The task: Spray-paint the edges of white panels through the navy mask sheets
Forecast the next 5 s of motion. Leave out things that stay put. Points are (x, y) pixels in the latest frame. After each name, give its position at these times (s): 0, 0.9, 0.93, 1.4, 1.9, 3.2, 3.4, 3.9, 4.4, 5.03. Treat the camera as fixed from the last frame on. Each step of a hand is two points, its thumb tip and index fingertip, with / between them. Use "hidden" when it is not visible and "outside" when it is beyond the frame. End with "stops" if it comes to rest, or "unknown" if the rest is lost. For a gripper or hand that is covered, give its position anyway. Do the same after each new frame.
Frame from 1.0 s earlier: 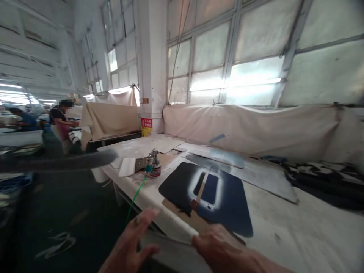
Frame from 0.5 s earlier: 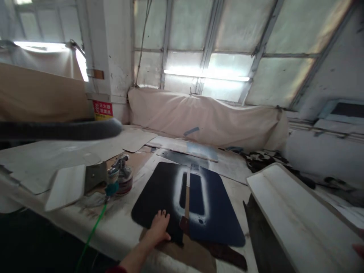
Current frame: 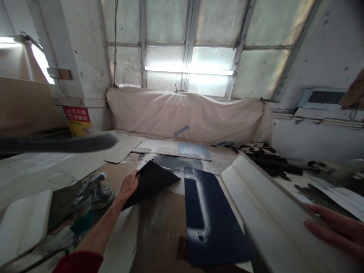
white panel with olive flap: hidden (184, 197) (185, 197) (189, 200) (189, 201) (192, 199) (190, 198) (188, 199) (188, 197) (188, 202)
dark navy-black mask sheet: (151, 182) (149, 155) (149, 155) hidden hidden (156, 205) (154, 204) (153, 205) (156, 205) (149, 211)
left hand: (138, 176)/(141, 174) (141, 140)/(141, 137) (141, 140)/(141, 137) unknown

